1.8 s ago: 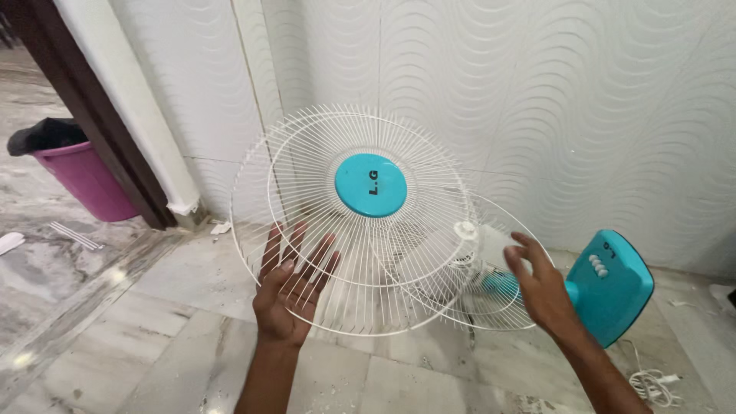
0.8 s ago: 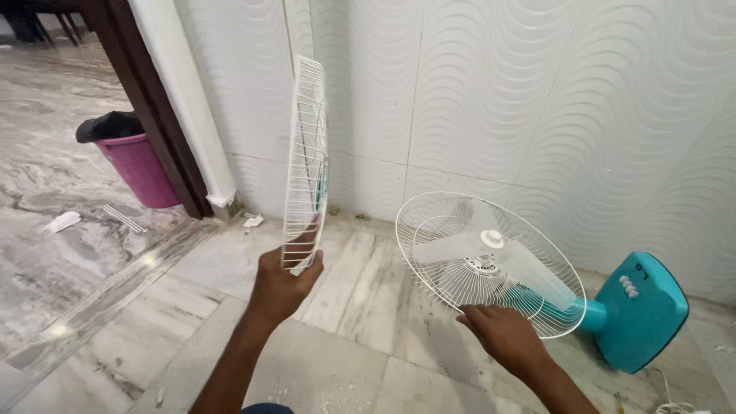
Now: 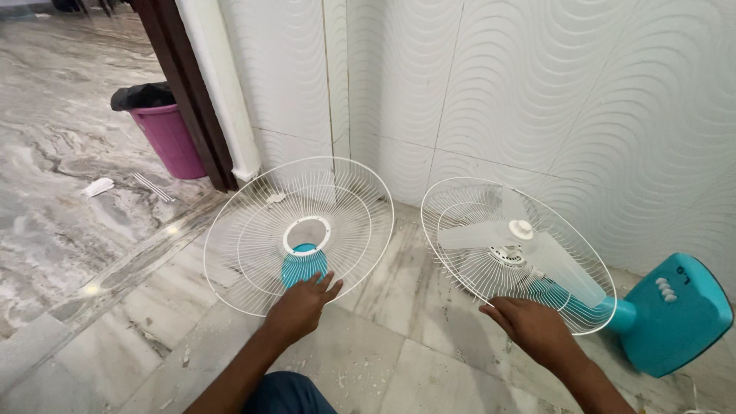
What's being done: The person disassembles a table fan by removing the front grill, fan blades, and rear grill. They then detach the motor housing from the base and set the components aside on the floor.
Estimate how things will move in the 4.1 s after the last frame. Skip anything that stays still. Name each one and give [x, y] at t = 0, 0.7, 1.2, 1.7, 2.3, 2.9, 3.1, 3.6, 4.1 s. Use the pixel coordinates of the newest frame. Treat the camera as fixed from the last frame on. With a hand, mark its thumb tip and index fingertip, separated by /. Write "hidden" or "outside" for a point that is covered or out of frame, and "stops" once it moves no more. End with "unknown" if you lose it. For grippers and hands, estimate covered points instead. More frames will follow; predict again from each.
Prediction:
white wire front grill: [301, 235] [297, 274] [296, 272] [296, 272] [307, 268] [317, 237] [325, 212] [329, 223] [320, 252]
round teal logo cap: [304, 267] [304, 267] [304, 267] [304, 267] [304, 267] [312, 251] [319, 232] [321, 236] [312, 257]
left hand: [313, 303]/[340, 281] [305, 348]/[325, 325] [307, 329]/[302, 298] [233, 300]/[191, 297] [248, 301]/[242, 298] [278, 272]/[268, 258] [324, 270]/[324, 244] [301, 240]/[320, 235] [285, 260]/[305, 259]
right hand: [485, 313]/[494, 310] [488, 316]/[491, 308] [484, 315]/[490, 310] [474, 301]/[477, 277] [340, 339]/[340, 288] [348, 298]/[339, 285] [356, 276]/[349, 263] [356, 290]/[348, 276] [339, 324]/[328, 307]

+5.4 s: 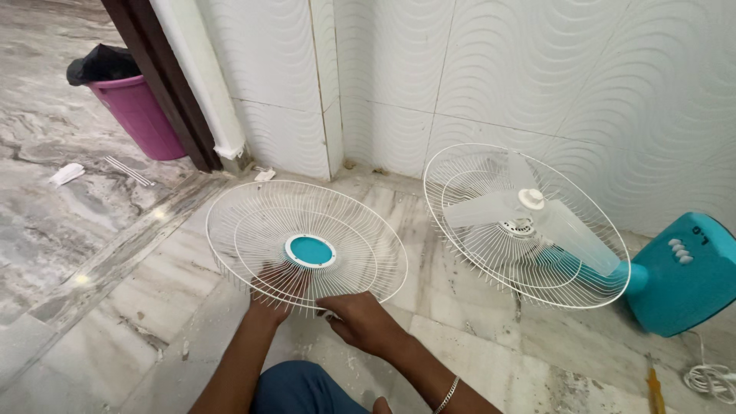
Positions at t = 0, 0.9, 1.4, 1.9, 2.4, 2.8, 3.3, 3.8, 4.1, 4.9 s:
white wire front grill: [308, 246] [310, 254] [307, 248] [306, 240] [307, 243] [315, 242] [335, 243] stops
round teal logo cap: [309, 250] [312, 250] [312, 250] [310, 242] [314, 243] [324, 242] [344, 244] stops
teal and white table fan: [558, 241] [558, 241] [558, 241] [558, 241] [558, 241] [558, 241] [558, 241] [568, 241] [564, 248] [555, 273]
yellow screwdriver: [654, 389] [654, 389] [654, 389] [654, 389] [654, 389] [654, 389] [654, 389] [654, 389] [654, 389] [688, 396]
left hand: [261, 265]/[291, 257] [197, 289]/[220, 289] [283, 263]/[273, 245] [335, 273]/[329, 250] [388, 281]/[367, 254] [381, 282]/[382, 259] [442, 209]/[413, 196] [482, 216]/[449, 188] [468, 221]/[438, 199] [449, 263]/[415, 234]
right hand: [330, 320]/[316, 303] [338, 333]/[328, 323] [345, 314]/[342, 298] [368, 303]/[370, 278] [522, 307]/[521, 291] [650, 318]/[670, 299] [710, 300]/outside [700, 281]/outside [697, 292]/outside [654, 372]/[683, 361]

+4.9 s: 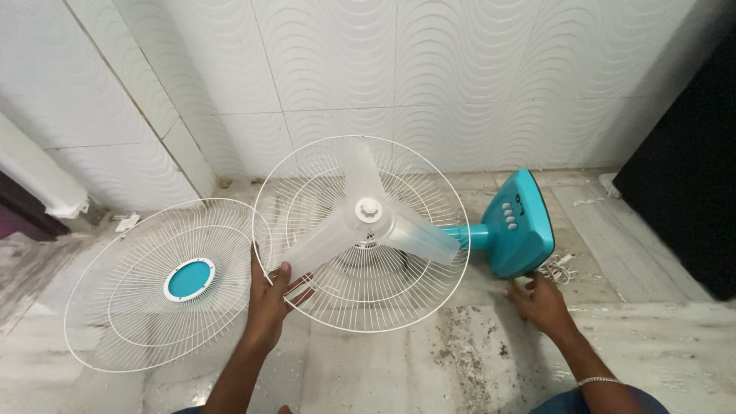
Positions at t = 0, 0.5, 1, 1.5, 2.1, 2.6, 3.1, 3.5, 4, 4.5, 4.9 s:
teal and white table fan: [405, 235] [405, 237] [407, 241] [408, 241] [410, 235] [407, 236] [416, 243] [427, 252] stops
yellow screwdriver: [535, 297] [549, 298] [572, 275] [553, 270] [544, 288] [504, 324] [503, 325] [503, 325] hidden hidden hidden
left hand: [285, 265]/[252, 245] [286, 272]/[254, 250] [257, 262]/[258, 267] [266, 261]/[261, 261] [275, 264]/[265, 260] [275, 285]/[266, 255] [280, 288]/[274, 255] [285, 287]/[281, 254] [297, 267]/[272, 241] [362, 258]/[360, 236] [358, 265]/[356, 248]
right hand: [505, 289]/[526, 272] [548, 296]/[551, 287] [557, 269]/[572, 251] [535, 259]/[553, 249] [540, 288]/[529, 297] [498, 315]/[508, 305] [522, 259]/[554, 236] [542, 274]/[573, 256] [492, 283]/[523, 250] [477, 281]/[500, 255] [480, 286]/[494, 253]

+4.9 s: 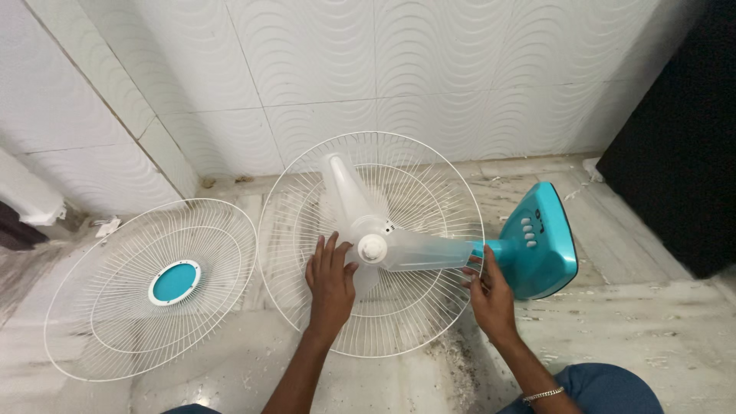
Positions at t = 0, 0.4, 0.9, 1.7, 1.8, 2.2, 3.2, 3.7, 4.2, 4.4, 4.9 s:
left hand: [352, 263]/[349, 245] [345, 267]/[346, 251] [346, 256]/[320, 233] [372, 264]/[367, 238] [371, 263]/[366, 239] [380, 260]/[367, 241] [388, 260]/[359, 238] [387, 258]/[369, 244] [383, 259]/[370, 243] [378, 259]/[371, 241] [388, 256]/[364, 245]
right hand: [474, 278]/[487, 244] [473, 280]/[484, 246] [485, 269]/[490, 251] [475, 259]/[486, 229] stops

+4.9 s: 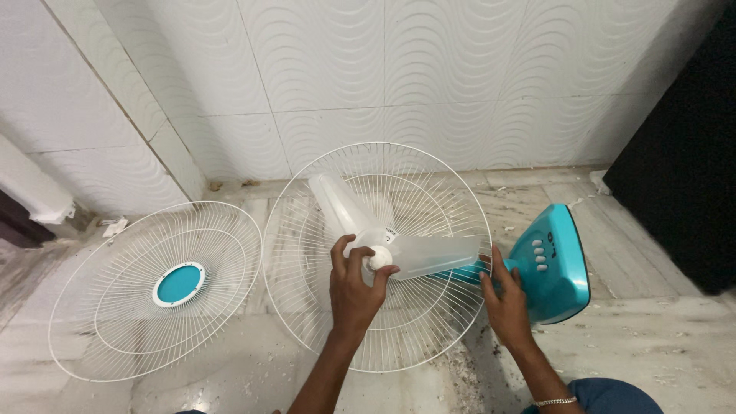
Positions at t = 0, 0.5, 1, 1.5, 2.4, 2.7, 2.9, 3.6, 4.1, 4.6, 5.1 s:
left hand: [395, 267]/[371, 256] [392, 264]/[373, 252] [384, 270]/[382, 252] [390, 272]/[364, 255] [397, 277]/[375, 245] [391, 273]/[370, 249] [381, 272]/[371, 253] [397, 272]/[375, 255] [388, 276]/[378, 249] [397, 271]/[375, 253] [375, 272]/[387, 252]

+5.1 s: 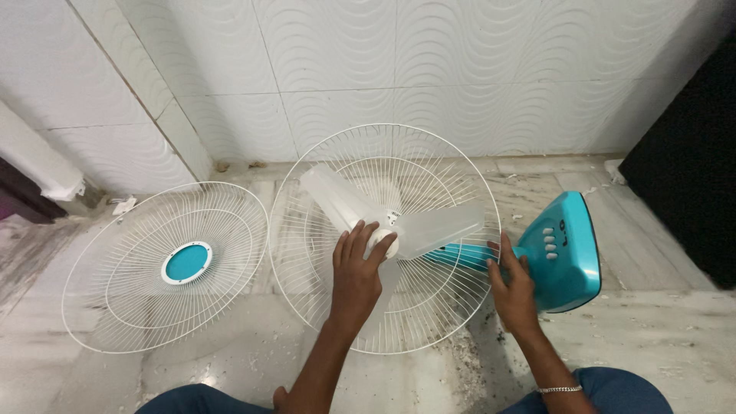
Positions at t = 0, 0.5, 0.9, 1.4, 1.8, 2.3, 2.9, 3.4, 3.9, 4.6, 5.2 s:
left hand: [379, 255]/[391, 235] [398, 255]/[376, 237] [380, 257]/[384, 225] [393, 249]/[376, 236] [373, 262]/[392, 241] [395, 252]/[378, 235] [382, 257]/[385, 229] [391, 254]/[378, 232] [371, 251]/[368, 223] [376, 252]/[369, 227] [384, 254]/[369, 225]

